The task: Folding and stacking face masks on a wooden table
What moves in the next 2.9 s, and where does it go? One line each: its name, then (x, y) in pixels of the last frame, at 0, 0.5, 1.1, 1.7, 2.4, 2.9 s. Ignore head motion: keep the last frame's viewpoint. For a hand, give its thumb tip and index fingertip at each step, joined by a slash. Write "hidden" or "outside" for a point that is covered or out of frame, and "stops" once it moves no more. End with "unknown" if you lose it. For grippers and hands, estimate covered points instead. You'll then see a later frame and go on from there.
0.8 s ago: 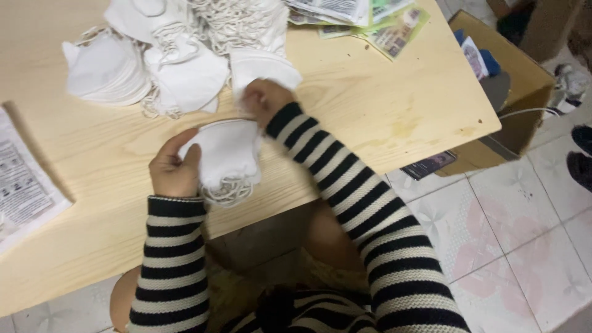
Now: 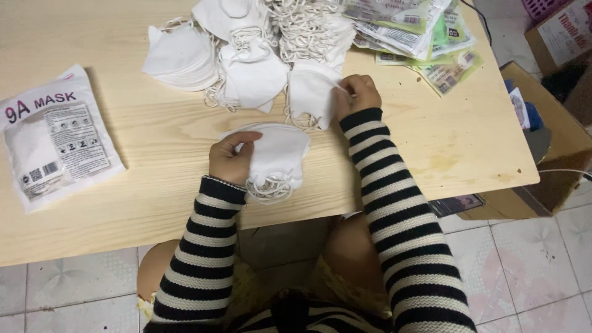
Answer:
small stack of white face masks: (273, 159) (263, 168) (272, 163) (268, 155) (273, 151) (267, 158)
white folded face mask: (312, 93) (292, 124) (275, 145) (272, 133) (274, 137) (267, 148)
left hand: (249, 139)/(257, 133) (245, 124)/(256, 130) (247, 132)/(252, 137) (222, 124)/(229, 120) (238, 121)/(246, 114) (240, 133)/(252, 133)
right hand: (338, 89)/(343, 87) (309, 101)/(314, 91) (290, 119)/(293, 113) (302, 101)/(304, 96) (305, 94)/(309, 89) (326, 100)/(339, 80)

